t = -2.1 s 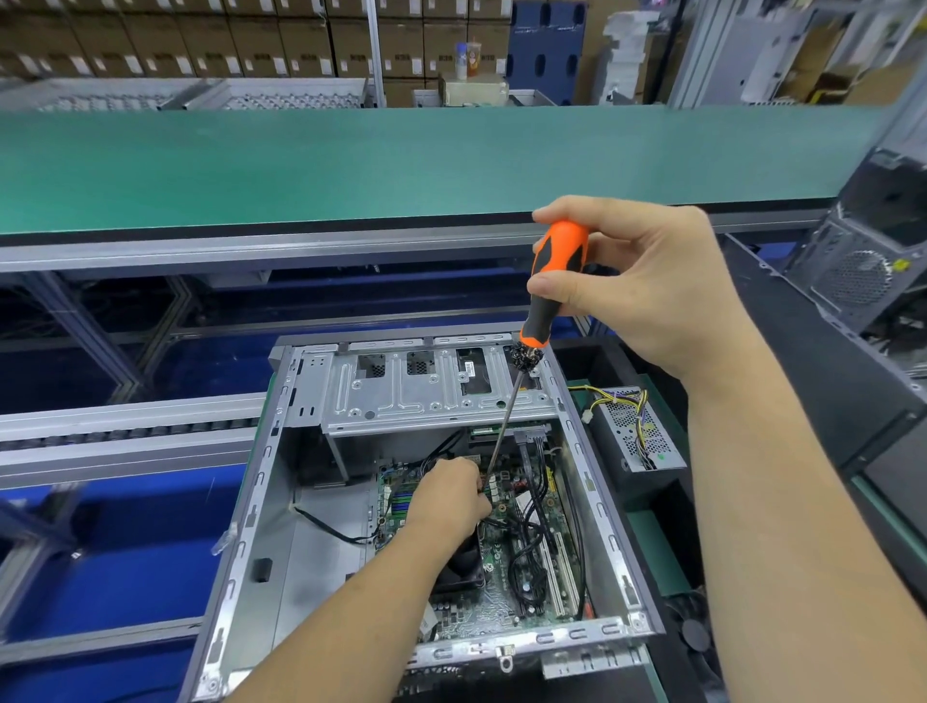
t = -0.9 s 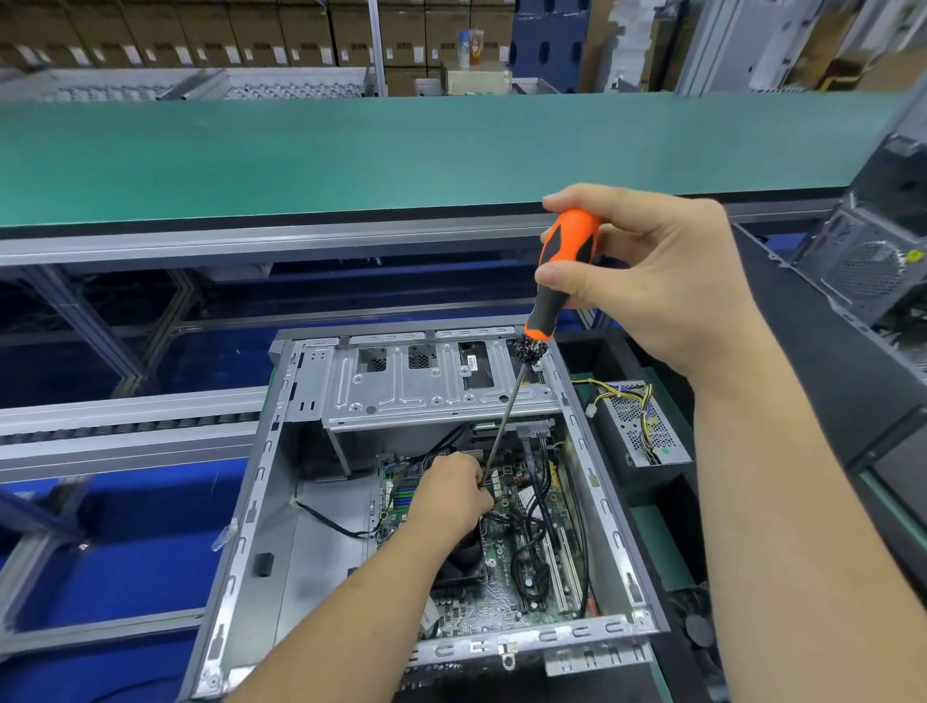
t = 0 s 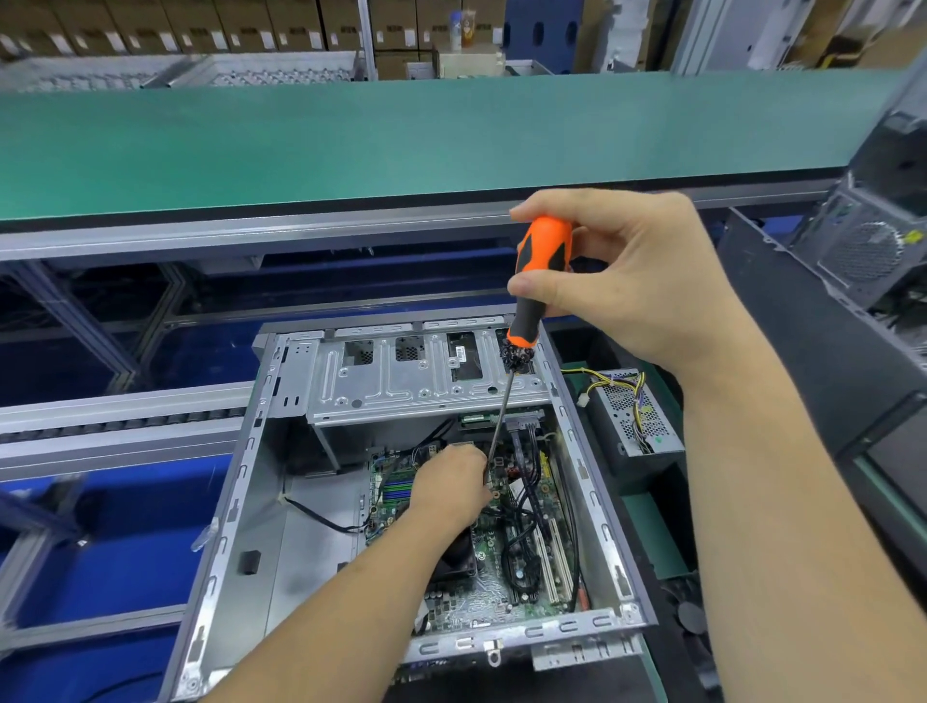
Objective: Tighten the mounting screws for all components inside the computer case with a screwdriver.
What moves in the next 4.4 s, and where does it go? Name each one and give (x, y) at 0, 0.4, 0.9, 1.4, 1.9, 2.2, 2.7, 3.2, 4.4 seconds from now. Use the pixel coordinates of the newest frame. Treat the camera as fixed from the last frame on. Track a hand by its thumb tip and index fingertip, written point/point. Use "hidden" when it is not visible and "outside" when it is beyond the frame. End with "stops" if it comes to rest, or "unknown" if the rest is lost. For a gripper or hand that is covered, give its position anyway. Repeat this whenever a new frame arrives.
orange and black screwdriver: (521, 339) (551, 341) (539, 344) (533, 344) (541, 337) (549, 333) (542, 343) (544, 342) (484, 277)
left hand: (478, 483)/(473, 485) (492, 490)/(491, 490) (483, 485)/(488, 479) (483, 489)/(488, 480) (487, 487)/(488, 483) (491, 489)/(486, 487) (483, 486)/(487, 480) (482, 487)/(485, 479) (457, 475)/(460, 476)
right hand: (510, 283)/(514, 217) (542, 285)/(547, 225) (533, 289)/(534, 239) (528, 288)/(527, 240) (536, 283)/(541, 236) (548, 277)/(557, 229) (538, 292)/(542, 243) (540, 290)/(546, 245) (477, 176)/(497, 92)

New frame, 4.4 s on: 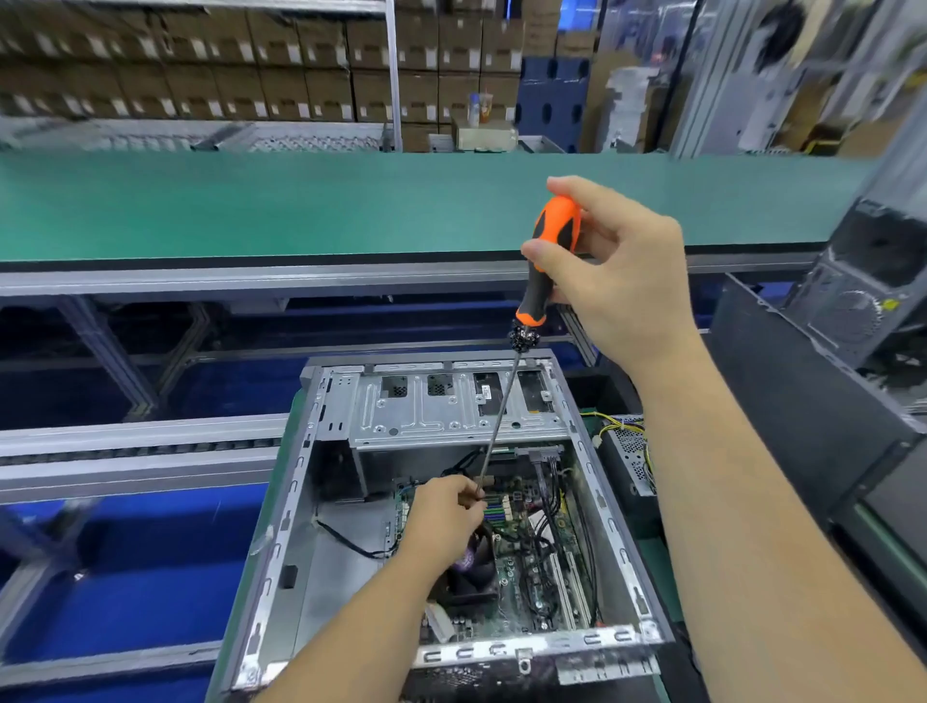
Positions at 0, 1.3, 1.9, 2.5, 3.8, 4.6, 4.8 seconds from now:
orange and black screwdriver: (527, 323) (532, 328) (528, 332) (530, 329) (527, 330) (508, 337) (504, 341)
right hand: (527, 246)/(544, 186) (537, 252)/(557, 197) (530, 256)/(548, 200) (533, 255)/(549, 202) (525, 253)/(548, 205) (502, 270)/(520, 216) (497, 276)/(514, 222)

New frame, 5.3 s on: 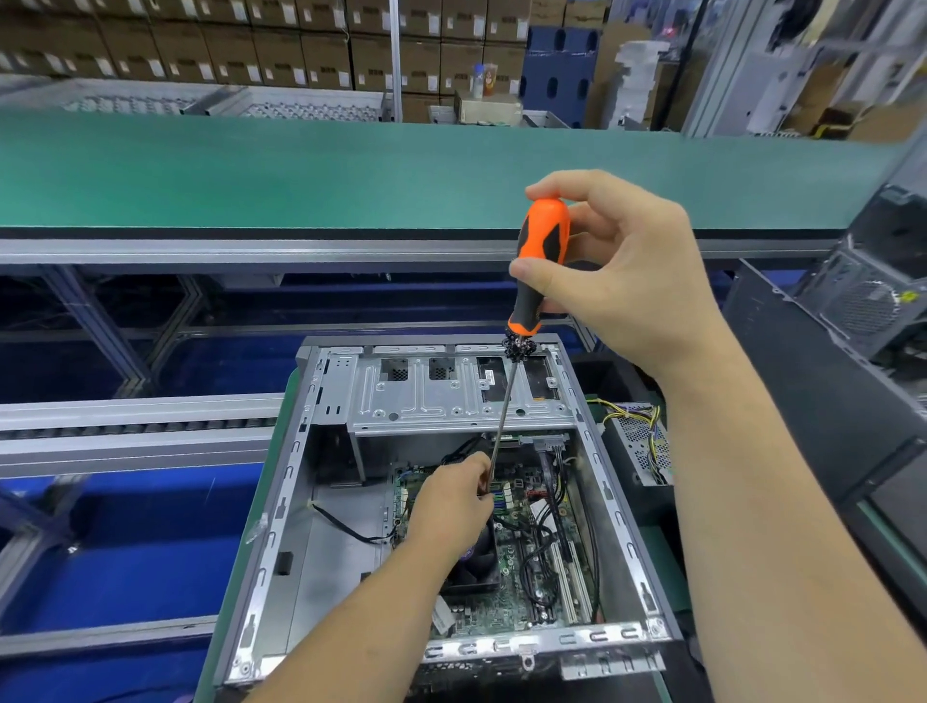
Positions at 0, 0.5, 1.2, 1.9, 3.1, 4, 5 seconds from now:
orange and black screwdriver: (521, 330) (567, 344) (571, 349) (570, 357) (567, 363) stops
left hand: (488, 492)/(483, 483) (516, 498)/(509, 483) (525, 505)/(515, 486) (516, 530)/(510, 515) (523, 553)/(507, 562) stops
right hand: (516, 266)/(530, 204) (560, 284)/(577, 230) (564, 292)/(578, 242) (564, 301)/(579, 254) (562, 309)/(579, 264) (567, 313)/(583, 272) (569, 316)/(582, 275)

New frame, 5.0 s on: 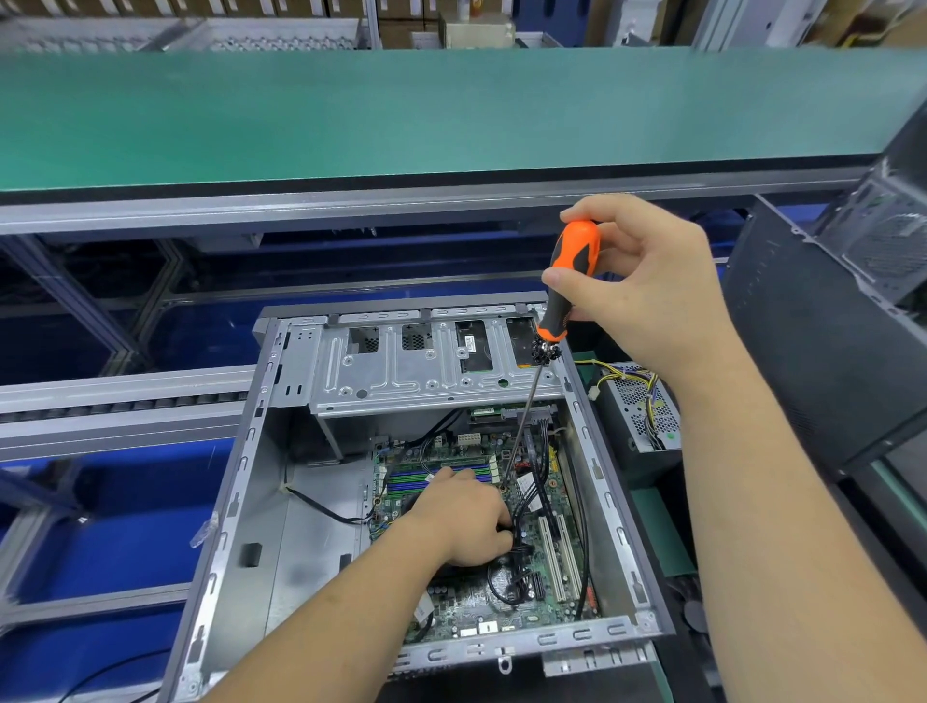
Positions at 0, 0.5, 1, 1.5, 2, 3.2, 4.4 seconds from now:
orange and black screwdriver: (549, 338) (545, 340) (517, 360) (527, 358) (524, 357) (527, 356) (526, 363)
left hand: (509, 531)/(492, 537) (509, 530)/(494, 536) (510, 531)/(494, 534) (505, 525)/(483, 539) (505, 523)/(486, 537) (510, 463)/(509, 476) (508, 463)/(508, 482)
right hand: (547, 275)/(563, 223) (545, 282)/(558, 227) (488, 316)/(480, 251) (516, 310)/(489, 243) (511, 289)/(496, 236) (524, 302)/(499, 238) (516, 311)/(494, 244)

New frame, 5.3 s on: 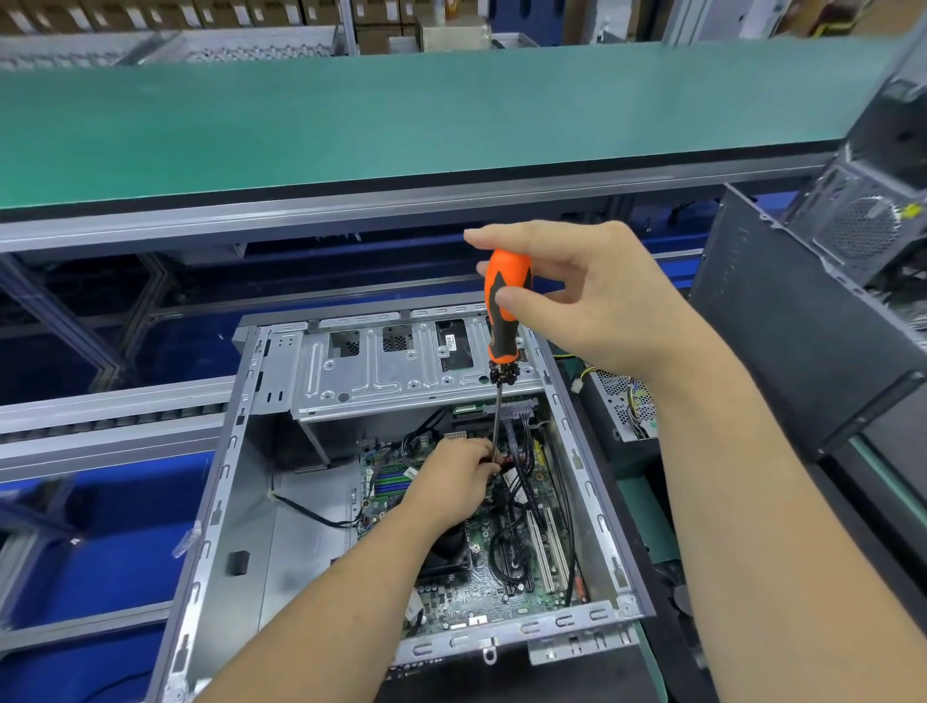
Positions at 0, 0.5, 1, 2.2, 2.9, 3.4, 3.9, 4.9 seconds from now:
right hand: (494, 293)/(469, 238) (483, 303)/(457, 245) (475, 309)/(455, 249) (485, 305)/(461, 235) (477, 306)/(481, 260) (481, 292)/(468, 250) (480, 305)/(464, 240) (461, 295)/(458, 239)

